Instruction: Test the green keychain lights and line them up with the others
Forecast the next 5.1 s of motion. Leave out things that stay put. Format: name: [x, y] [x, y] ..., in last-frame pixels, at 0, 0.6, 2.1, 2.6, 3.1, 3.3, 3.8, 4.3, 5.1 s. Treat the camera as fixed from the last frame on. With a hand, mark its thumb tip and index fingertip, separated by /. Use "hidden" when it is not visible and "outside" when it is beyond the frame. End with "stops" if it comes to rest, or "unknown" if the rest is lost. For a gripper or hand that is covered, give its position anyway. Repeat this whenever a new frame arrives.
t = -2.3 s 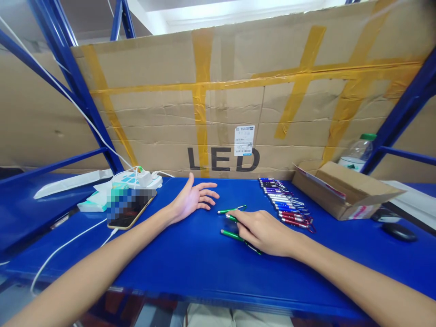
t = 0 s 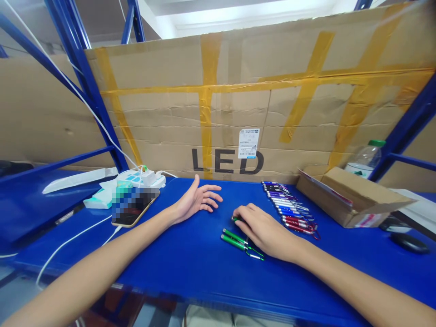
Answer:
right hand: [237, 221]/[235, 224] [239, 217]/[230, 211] [241, 220]/[231, 209] [242, 220]/[232, 211] [242, 219]/[232, 212] [240, 226]/[229, 222] [242, 225]/[231, 220] [244, 224]/[235, 220] [242, 224]/[232, 217]

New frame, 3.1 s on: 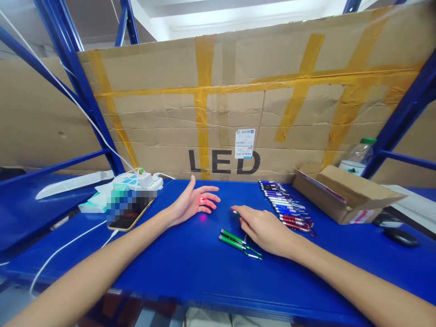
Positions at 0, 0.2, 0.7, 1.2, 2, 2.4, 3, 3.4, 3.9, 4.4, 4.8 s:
right hand: [241, 219]/[231, 212] [239, 227]/[228, 222] [241, 225]/[230, 221] [243, 224]/[234, 220] [241, 224]/[231, 217] [242, 219]/[231, 207] [241, 224]/[230, 207] [242, 225]/[230, 212] [242, 225]/[230, 216] [241, 226]/[230, 220] [240, 228]/[227, 222]

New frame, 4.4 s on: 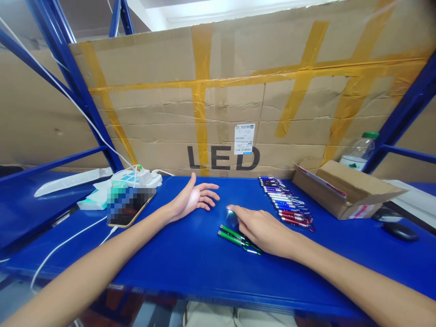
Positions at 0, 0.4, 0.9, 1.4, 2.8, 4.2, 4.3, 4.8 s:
green keychain light: [232, 213] [232, 216] [231, 213] [233, 212] [233, 212] [231, 221] [231, 221] [232, 228]
right hand: [240, 221]/[230, 216] [239, 224]/[227, 218] [240, 221]/[230, 214] [240, 220]/[228, 211] [241, 220]/[232, 216] [232, 225]/[226, 217] [232, 225]/[225, 217] [229, 244]/[221, 223]

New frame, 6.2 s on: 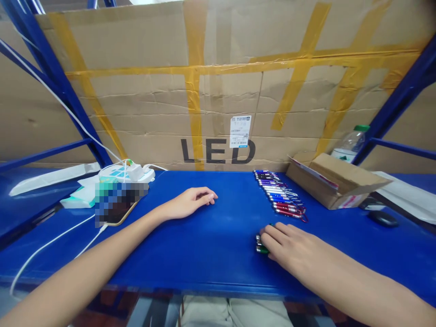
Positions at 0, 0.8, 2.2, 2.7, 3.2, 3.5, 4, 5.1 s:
green keychain light: [262, 250] [284, 226] [292, 231] [292, 224] [296, 224] stops
green keychain light: [260, 243] [283, 222] [292, 226] [292, 220] [295, 220] stops
green keychain light: [260, 238] [282, 219] [291, 222] [291, 217] stops
left hand: [215, 195]/[217, 199] [217, 196]/[219, 199] [218, 196]/[219, 200] [218, 197]/[219, 200] [216, 197]/[216, 200] [210, 200]/[211, 192] [210, 201]/[211, 192] unknown
right hand: [273, 253]/[258, 248] [291, 222]/[288, 223] [306, 230]/[285, 219] [305, 218]/[285, 214] [267, 222]/[265, 224] [229, 212]/[232, 215] [227, 218]/[220, 207] [276, 202]/[284, 203]

